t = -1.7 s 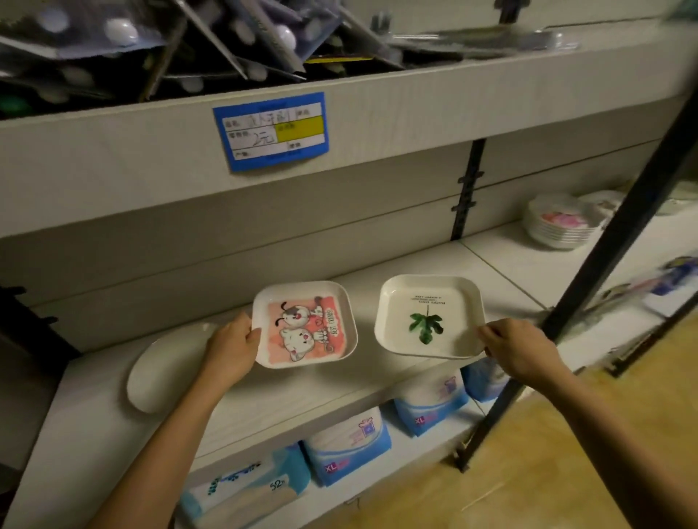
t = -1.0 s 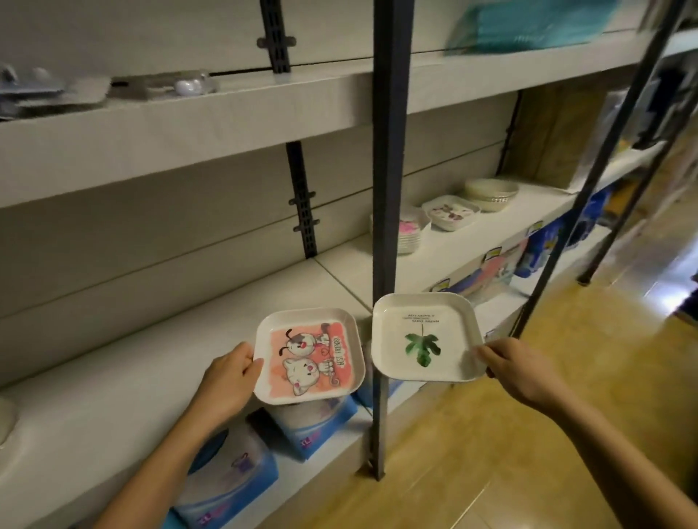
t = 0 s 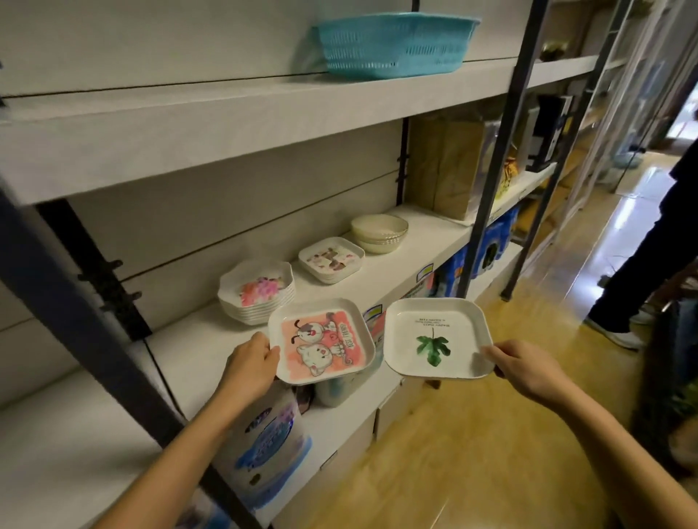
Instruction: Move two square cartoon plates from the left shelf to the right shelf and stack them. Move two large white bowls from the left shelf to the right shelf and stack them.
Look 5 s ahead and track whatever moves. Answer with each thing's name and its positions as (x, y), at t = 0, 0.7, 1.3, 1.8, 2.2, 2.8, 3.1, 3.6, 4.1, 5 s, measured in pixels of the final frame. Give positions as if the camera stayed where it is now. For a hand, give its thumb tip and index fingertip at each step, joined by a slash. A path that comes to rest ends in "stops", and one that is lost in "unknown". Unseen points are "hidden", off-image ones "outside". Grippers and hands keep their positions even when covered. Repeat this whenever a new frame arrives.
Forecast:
square pink cartoon plate: (322, 341) (303, 296) (305, 289) (320, 266) (330, 252) stops
square plate with green leaf: (437, 338) (384, 255) (339, 245) (344, 242) hidden hidden hidden hidden hidden hidden
left hand: (274, 342)/(269, 355) (275, 298)/(269, 306) (287, 298)/(289, 307) (300, 274)/(312, 276) (313, 248)/(307, 260) (311, 268)/(305, 277) (281, 319)/(276, 330) outside outside unknown
right hand: (481, 343)/(489, 376) (409, 254)/(417, 270) (362, 237)/(361, 240) (364, 229)/(370, 238) (400, 228)/(403, 237) (366, 241)/(366, 248) (333, 265)/(331, 274) (263, 367)/(257, 375) outside outside

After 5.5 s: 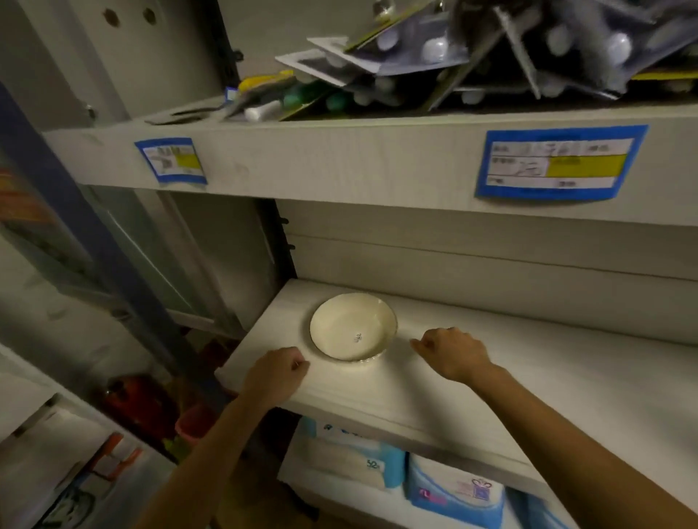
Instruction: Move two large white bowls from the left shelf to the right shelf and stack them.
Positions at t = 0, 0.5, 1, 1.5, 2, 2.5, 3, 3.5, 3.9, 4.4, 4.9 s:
large white bowl: (353, 326) (353, 326) (377, 311) (478, 374) (571, 420) outside hidden hidden hidden hidden outside
large white bowl: hidden hidden (331, 332) (351, 327) (409, 332) outside outside hidden outside outside outside
left hand: (307, 360)/(303, 372) (294, 352)/(285, 363) (303, 331)/(297, 353) (317, 343)/(318, 356) (367, 334)/(362, 347) (599, 460)/(599, 492) outside outside outside outside outside
right hand: (411, 336)/(426, 356) (387, 338)/(396, 340) (418, 310)/(420, 333) (535, 402)/(517, 418) (655, 476)/(627, 489) outside unknown

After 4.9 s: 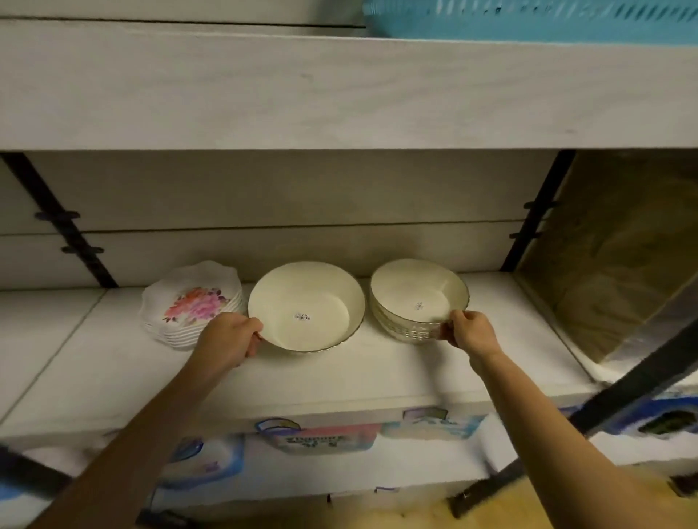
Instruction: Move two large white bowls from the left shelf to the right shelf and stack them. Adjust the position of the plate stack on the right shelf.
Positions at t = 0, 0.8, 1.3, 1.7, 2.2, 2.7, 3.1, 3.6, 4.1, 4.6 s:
large white bowl: (306, 307) (418, 285) (420, 292) (418, 293) (427, 315) (321, 333) (136, 347) (73, 342) (72, 345) (63, 345)
stack of white bowls: (412, 325) (412, 325) (412, 325) (418, 330) (431, 360) (334, 387) (144, 408) (70, 391) (69, 390) (97, 369)
left hand: (257, 324)/(258, 346) (380, 299)/(390, 312) (395, 305)/(379, 323) (392, 314)/(388, 312) (394, 340)/(386, 326) (275, 371)/(267, 368) (65, 399)/(62, 398) (2, 381)/(24, 376) (20, 371)/(5, 358) (129, 296)/(134, 294)
right hand: (454, 314)/(443, 329) (495, 316)/(486, 344) (469, 304)/(469, 310) (447, 308)/(447, 299) (461, 337)/(459, 336) (367, 356)/(365, 351) (179, 367)/(188, 361) (92, 353)/(108, 356) (98, 347)/(105, 357) (218, 300)/(235, 308)

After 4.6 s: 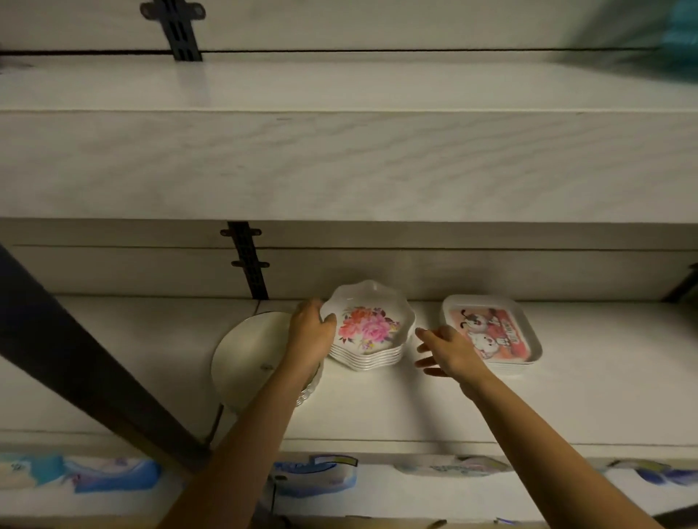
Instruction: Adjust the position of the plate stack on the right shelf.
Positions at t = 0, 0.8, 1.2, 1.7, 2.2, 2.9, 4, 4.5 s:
square pink cartoon plate: (492, 330) (492, 330) (492, 330) (492, 330) (492, 330) (492, 330) (476, 347) (472, 370)
stack of scalloped floral plates: (368, 324) (372, 322) (399, 329) (521, 346) (635, 363) stops
stack of square plates: (502, 365) (502, 365) (502, 365) (502, 365) (502, 365) (502, 365) (482, 386) (477, 413)
left hand: (330, 317)/(325, 313) (339, 306)/(338, 306) (358, 305)/(363, 306) (486, 317)/(485, 328) (594, 350)/(603, 363) (582, 341)/(563, 333) (437, 364)/(438, 354) (426, 376)/(417, 370)
right hand: (416, 327)/(420, 333) (396, 318)/(398, 322) (438, 329)/(434, 327) (582, 358)/(560, 357) outside/(689, 373) outside (516, 364)/(512, 346) (508, 382)/(510, 358)

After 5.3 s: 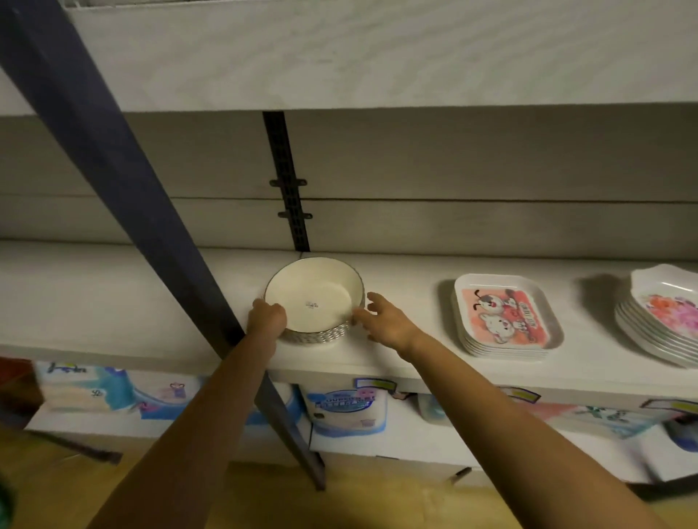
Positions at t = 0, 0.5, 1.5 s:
large white bowl: (314, 296) (353, 297) (365, 298)
stack of white bowls: (315, 333) (351, 336) (378, 337)
left hand: (274, 309)/(263, 304) (311, 314)/(306, 303) (499, 281)/(499, 281)
right hand: (352, 306)/(362, 294) (385, 319)/(391, 293) (642, 307)/(632, 297)

